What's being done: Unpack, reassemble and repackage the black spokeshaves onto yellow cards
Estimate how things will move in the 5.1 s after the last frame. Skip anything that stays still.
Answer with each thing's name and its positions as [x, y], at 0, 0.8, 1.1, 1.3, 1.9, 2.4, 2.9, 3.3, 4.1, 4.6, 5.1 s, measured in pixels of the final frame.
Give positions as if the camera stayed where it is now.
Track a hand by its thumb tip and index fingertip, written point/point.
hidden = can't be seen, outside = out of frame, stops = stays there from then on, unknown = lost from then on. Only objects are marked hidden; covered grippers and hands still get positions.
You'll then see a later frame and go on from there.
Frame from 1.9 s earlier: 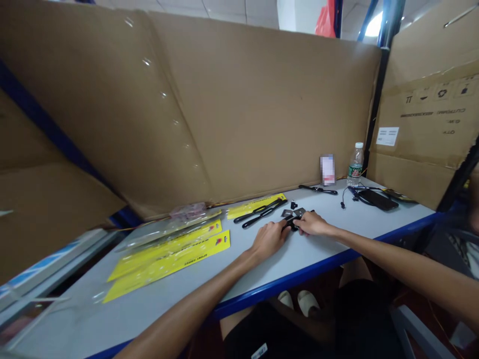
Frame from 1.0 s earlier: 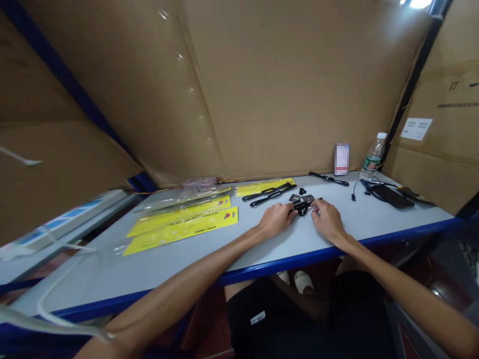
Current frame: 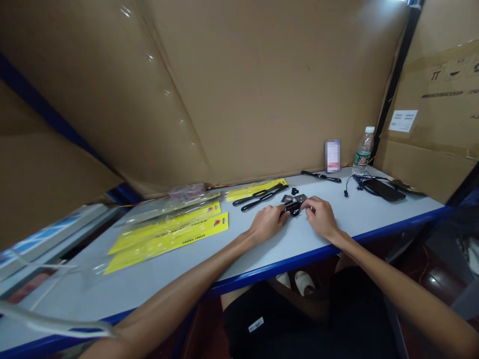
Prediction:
right hand: [307, 209]/[298, 210] [301, 210]/[297, 207] stops

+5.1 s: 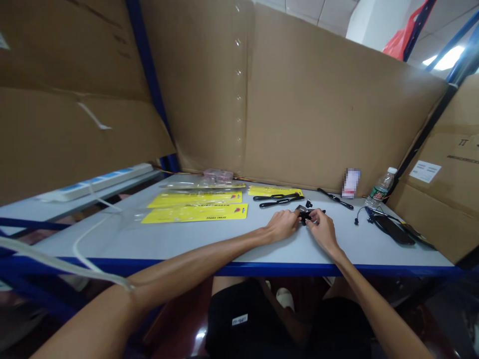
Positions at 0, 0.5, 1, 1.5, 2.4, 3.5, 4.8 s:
black spokeshave: [305, 215] [301, 212] [282, 200] [275, 199] [279, 200] stops
black spokeshave: [335, 198] [335, 198] [332, 198] [336, 201] [313, 231] [305, 232] [301, 215]
pile of blades and black caps: [305, 207] [305, 207] [305, 207] [305, 207] [305, 207] [310, 210] [327, 210]
left hand: [300, 225]/[297, 218] [294, 220]/[291, 213] [277, 205]/[275, 199] [270, 202]/[268, 196] [298, 220]/[292, 219] [288, 234]/[282, 230] [293, 222]/[290, 219]
right hand: [308, 222]/[306, 218] [309, 222]/[307, 222] [325, 204]/[329, 202] [336, 206]/[340, 202] [324, 235]/[323, 235] [305, 214]/[302, 206] [296, 221]/[300, 221]

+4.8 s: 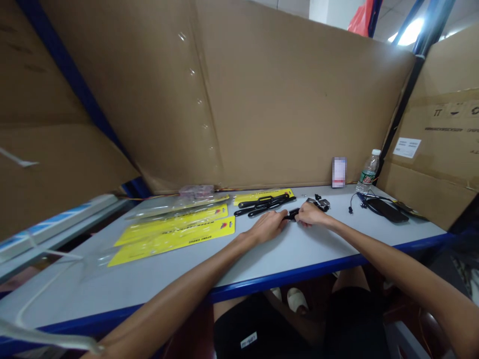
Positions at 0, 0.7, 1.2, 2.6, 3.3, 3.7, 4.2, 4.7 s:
right hand: [291, 221]/[294, 220] [298, 218]/[304, 220] [303, 222]/[296, 215] [302, 220]/[296, 216] [307, 219]/[296, 216] [299, 218]/[298, 218] stops

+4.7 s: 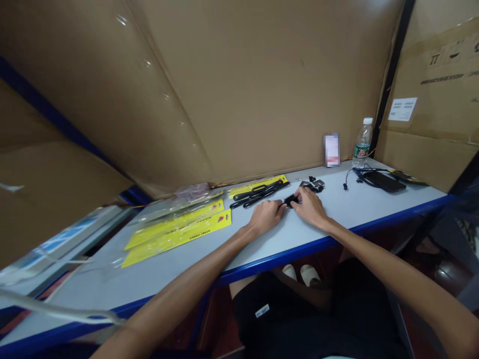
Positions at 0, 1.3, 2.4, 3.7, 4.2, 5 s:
black spokeshave: [290, 200] [282, 203] [282, 202] [282, 202] [281, 202] [277, 194]
left hand: [284, 206]/[281, 212] [284, 205]/[281, 211] [284, 205]/[281, 211] [284, 205]/[281, 210] [285, 205]/[280, 210] [278, 205]/[272, 203]

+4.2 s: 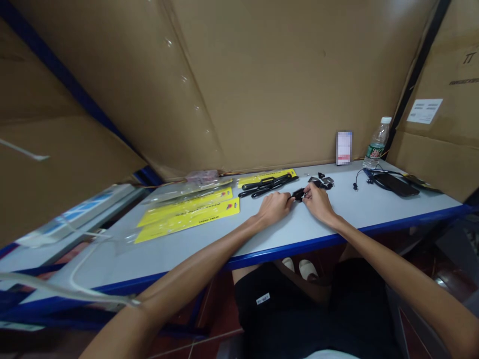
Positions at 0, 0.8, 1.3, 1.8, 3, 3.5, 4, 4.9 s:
black spokeshave: [297, 194] [293, 187] [286, 187] [281, 184] [283, 189] stops
small silver screws: hidden hidden [309, 195] [321, 196] stops
left hand: [293, 199]/[287, 204] [285, 199]/[279, 196] [280, 198]/[276, 193] [280, 196]/[277, 189] [260, 175]/[256, 171] [255, 160]/[276, 163] [257, 161]/[286, 172] [265, 160]/[294, 170]
right hand: [305, 198]/[301, 194] [307, 199]/[302, 194] [308, 197]/[304, 193] [327, 191]/[323, 185] [340, 212]/[335, 202] stops

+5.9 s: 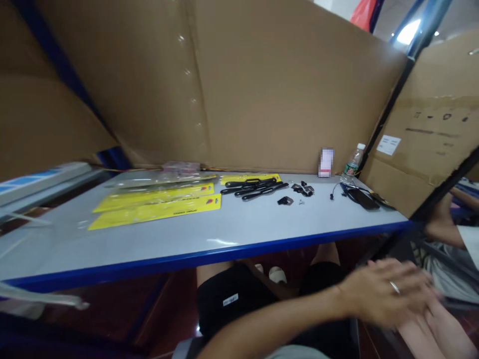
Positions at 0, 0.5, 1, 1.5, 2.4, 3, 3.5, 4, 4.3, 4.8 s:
left hand: [437, 340]/[448, 317] [277, 256]/[308, 255] [272, 272]/[294, 269] [275, 276]/[290, 278] [317, 330]/[325, 323] [251, 222]/[241, 255] [254, 188]/[257, 189] [255, 195]/[252, 200] [253, 198]/[255, 201] [252, 198]/[255, 203]

